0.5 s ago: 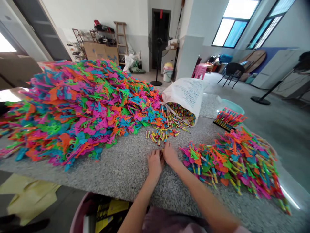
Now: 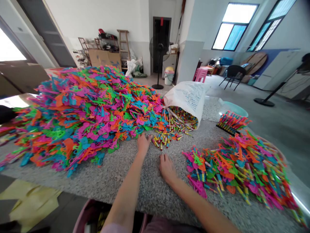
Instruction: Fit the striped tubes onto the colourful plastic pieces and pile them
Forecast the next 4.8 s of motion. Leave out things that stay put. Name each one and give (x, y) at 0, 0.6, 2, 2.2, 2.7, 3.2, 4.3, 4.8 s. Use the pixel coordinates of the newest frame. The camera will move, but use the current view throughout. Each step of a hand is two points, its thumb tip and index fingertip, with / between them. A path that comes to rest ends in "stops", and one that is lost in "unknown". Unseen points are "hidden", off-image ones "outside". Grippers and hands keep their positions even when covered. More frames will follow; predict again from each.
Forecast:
green and pink plastic toy: hidden hidden hidden hidden (138, 148) (140, 151) (177, 176) (175, 174)
handful of striped tubes: hidden (157, 156) (146, 145) (147, 144) (162, 157) (172, 171) (196, 183) (193, 190)
yellow striped tube: hidden hidden hidden hidden (156, 164) (156, 164) (190, 179) (188, 180)
left hand: (151, 135)/(147, 134) (153, 155)/(156, 157) (141, 146)/(144, 144) (138, 139)/(134, 135) (141, 148)/(140, 147) (144, 151)/(141, 155) (181, 174)/(175, 172) (181, 175)/(176, 173)
right hand: (163, 162)/(159, 158) (156, 159)/(157, 154) (146, 143)/(151, 136) (145, 147)/(147, 141) (160, 160)/(159, 159) (169, 171)/(166, 166) (191, 185)/(186, 178) (191, 191)/(182, 179)

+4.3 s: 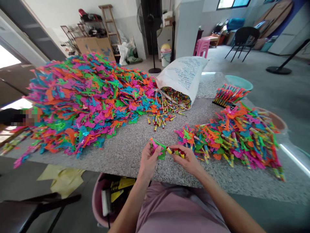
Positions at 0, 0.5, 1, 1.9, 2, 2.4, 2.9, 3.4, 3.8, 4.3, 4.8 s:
green and pink plastic toy: (159, 150) (158, 148) (161, 149) (182, 144) (189, 139) hidden hidden hidden hidden hidden hidden
green and pink plastic toy: hidden hidden hidden hidden hidden hidden (140, 148) (166, 153) (168, 154) (167, 153) (167, 151)
handful of striped tubes: (177, 153) (175, 159) (175, 160) (194, 153) (206, 140) (178, 156) (178, 155) (179, 156) (183, 158) (186, 160) (187, 161)
left hand: (162, 147)/(159, 147) (162, 149)/(159, 147) (163, 149)/(161, 146) (161, 145)/(157, 137) (146, 138)/(142, 133) (121, 133)/(118, 131) (145, 144)/(139, 144) (167, 148)/(166, 146) (168, 150)/(167, 146) (169, 152)/(167, 147) (171, 150)/(166, 148)
right hand: (172, 155)/(169, 151) (173, 161)/(165, 152) (174, 162)/(166, 153) (192, 151)/(188, 143) (203, 140)/(202, 134) (179, 158)/(172, 153) (171, 159)/(173, 153) (169, 158)/(172, 153) (175, 158)/(173, 152) (178, 161)/(176, 154) (179, 162)/(176, 155)

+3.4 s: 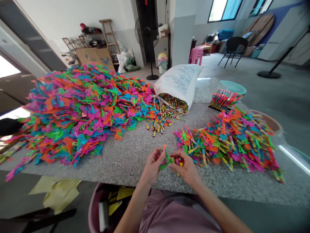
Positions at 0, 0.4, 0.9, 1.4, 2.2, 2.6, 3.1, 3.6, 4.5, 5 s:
green and pink plastic toy: (166, 159) (167, 160) (166, 159) (167, 157) (183, 145) (181, 152) hidden hidden hidden hidden
orange and green plastic toy: (118, 134) (118, 134) (118, 134) (118, 134) (118, 134) (116, 133) (161, 153) (168, 157) (172, 159) (181, 157)
handful of striped tubes: (178, 162) (183, 164) (185, 166) (186, 167) (198, 152) (195, 152) (178, 156) (187, 162) (193, 161) (206, 166)
left hand: (166, 153)/(165, 151) (167, 155)/(166, 151) (168, 157)/(166, 152) (170, 156)/(165, 153) (176, 141)/(174, 138) (122, 134)/(116, 132) (161, 152)/(159, 148) (172, 157)/(170, 153) (176, 154)/(175, 151) (190, 156)/(189, 151)
right hand: (168, 164)/(171, 158) (174, 163)/(172, 157) (177, 167)/(175, 160) (178, 167)/(175, 160) (192, 149)/(190, 146) (188, 150)/(188, 145) (170, 154)/(172, 150) (178, 161)/(179, 160) (185, 159)/(180, 150) (197, 161)/(190, 150)

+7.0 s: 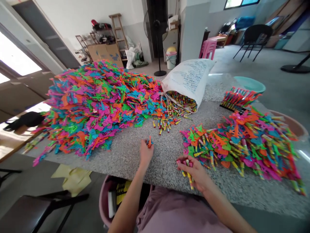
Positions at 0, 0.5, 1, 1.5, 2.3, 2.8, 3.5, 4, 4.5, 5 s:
blue and orange plastic toy: (149, 142) (175, 153) (176, 151) (181, 141) hidden hidden hidden hidden hidden hidden
blue and green plastic toy: hidden hidden hidden hidden (143, 126) (147, 134) (173, 148) (174, 147) (178, 147) hidden
handful of striped tubes: (187, 164) (195, 161) (189, 159) (199, 152) (171, 148) (173, 163) (191, 159) (194, 161) (192, 161) (194, 152)
left hand: (155, 145)/(149, 140) (178, 150)/(174, 146) (179, 149)/(175, 147) (183, 137)/(180, 137) (145, 130)/(145, 130) (152, 136)/(148, 134) (178, 149)/(176, 145) (179, 150)/(177, 146) (179, 149)/(180, 143) (145, 116)/(142, 117)
right hand: (178, 162)/(179, 159) (187, 159)/(185, 157) (188, 158)/(183, 156) (196, 152)/(194, 147) (169, 149)/(167, 149) (171, 166)/(170, 164) (187, 156)/(183, 152) (184, 158)/(182, 161) (185, 157)/(184, 161) (188, 151)/(186, 148)

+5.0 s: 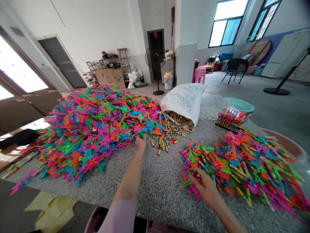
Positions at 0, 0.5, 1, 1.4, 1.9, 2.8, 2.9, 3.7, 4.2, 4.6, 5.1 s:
green plastic toy: (142, 135) (164, 161) (182, 183) (181, 180) (180, 178) (174, 177) (173, 176) (177, 173) (178, 174) (178, 173) (202, 152)
handful of striped tubes: (197, 176) (190, 171) (196, 179) (203, 186) (197, 187) (187, 185) (187, 185) (195, 183) (197, 185) (194, 182) (209, 163)
left hand: (145, 135)/(143, 135) (162, 160)/(160, 161) (184, 176)/(177, 170) (181, 173)/(179, 176) (181, 171)/(178, 174) (176, 170)/(173, 171) (177, 170)/(173, 172) (182, 170)/(177, 168) (182, 170)/(177, 167) (184, 171)/(180, 169) (147, 140)/(145, 137)
right hand: (190, 175)/(188, 172) (184, 170)/(181, 170) (190, 180)/(186, 174) (193, 182)/(189, 178) (192, 183)/(188, 179) (187, 184)/(180, 178) (188, 185)/(179, 179) (191, 180)/(184, 174) (191, 182)/(185, 175) (190, 181)/(184, 175) (207, 160)/(203, 152)

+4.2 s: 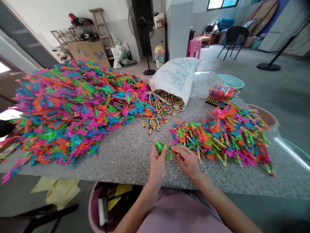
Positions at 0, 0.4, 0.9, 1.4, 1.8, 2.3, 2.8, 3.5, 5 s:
green plastic toy: (164, 149) (163, 148) (187, 128) hidden hidden hidden hidden hidden hidden
pink and green plastic toy: hidden hidden hidden (130, 142) (140, 139) (168, 152) (164, 153) (163, 152) hidden
blue plastic toy: hidden hidden hidden (127, 147) (127, 152) (127, 152) (127, 152) (127, 152) (164, 152)
handful of striped tubes: (180, 156) (178, 154) (192, 137) (174, 151) (175, 157) (181, 146) (182, 153) (177, 158) (180, 155)
left hand: (167, 145)/(163, 143) (168, 146)/(165, 145) (135, 122)/(133, 119) (134, 144)/(133, 145) (141, 143)/(138, 139) (163, 154)/(163, 148) (166, 151)/(165, 151) (167, 150)/(165, 149) (165, 152)/(160, 147)
right hand: (175, 154)/(170, 150) (174, 154)/(169, 150) (190, 135)/(188, 128) (174, 152)/(169, 148) (168, 154)/(165, 153) (173, 144)/(174, 145) (178, 152)/(173, 146) (174, 158)/(167, 151) (171, 156)/(171, 153)

